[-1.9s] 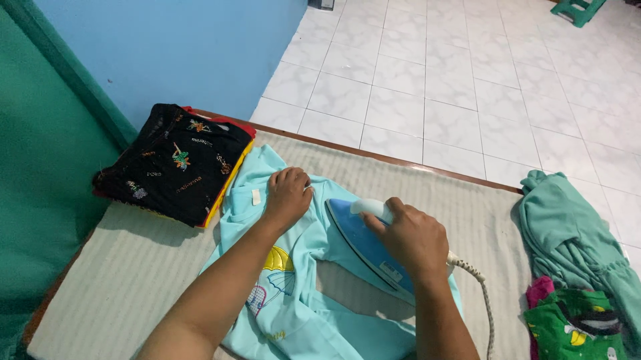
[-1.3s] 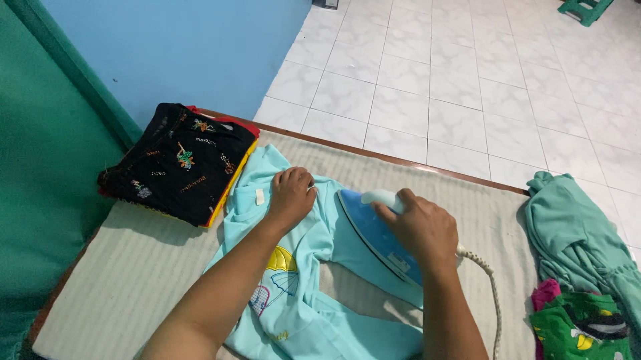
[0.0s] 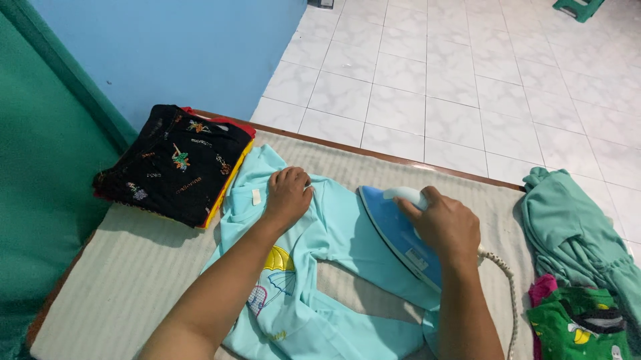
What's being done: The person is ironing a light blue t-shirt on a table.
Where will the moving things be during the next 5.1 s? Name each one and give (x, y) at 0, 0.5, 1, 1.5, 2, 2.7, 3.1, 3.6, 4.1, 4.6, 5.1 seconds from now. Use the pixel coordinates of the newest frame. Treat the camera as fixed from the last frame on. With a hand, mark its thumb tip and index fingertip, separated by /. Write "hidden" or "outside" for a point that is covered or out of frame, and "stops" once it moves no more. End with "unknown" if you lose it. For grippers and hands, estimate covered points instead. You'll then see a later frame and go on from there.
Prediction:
blue and white iron: (409, 231) (412, 240) (416, 230) (411, 239) (405, 225) (396, 226) (393, 229) (393, 222) (388, 226) (389, 223) (389, 220)
right hand: (397, 202)/(423, 200) (398, 213)/(424, 213) (405, 202)/(430, 200) (394, 218)/(418, 211) (391, 197)/(417, 196) (381, 202)/(406, 197) (378, 213)/(399, 200) (379, 198)/(405, 194) (372, 208)/(395, 198) (374, 200)/(398, 192) (376, 195)/(401, 192)

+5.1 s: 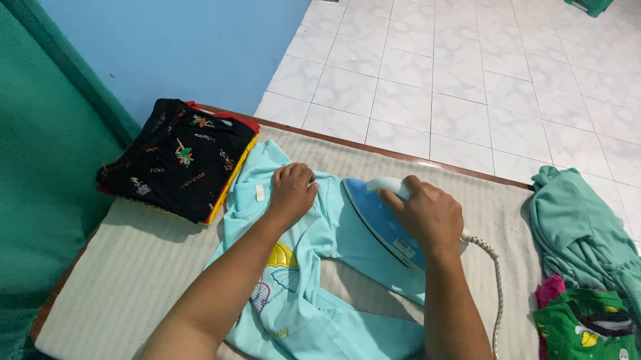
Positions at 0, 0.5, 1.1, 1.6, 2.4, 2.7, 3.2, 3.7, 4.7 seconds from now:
blue and white iron: (393, 218) (387, 226) (386, 221) (378, 230) stops
right hand: (379, 193)/(405, 190) (372, 210)/(395, 195) (372, 194)/(397, 191) (364, 204)/(392, 203) stops

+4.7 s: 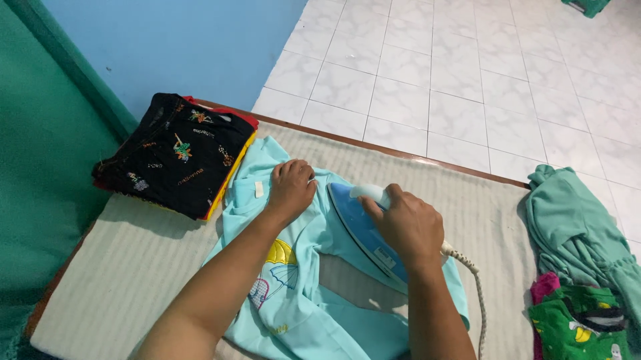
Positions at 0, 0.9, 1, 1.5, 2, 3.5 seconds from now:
blue and white iron: (377, 228) (375, 228) (375, 223) (375, 236) (376, 220) (456, 232)
right hand: (359, 201)/(388, 203) (360, 202)/(388, 203) (361, 194)/(389, 196) (360, 208)/(388, 208) (361, 190)/(390, 193) (455, 195)/(483, 202)

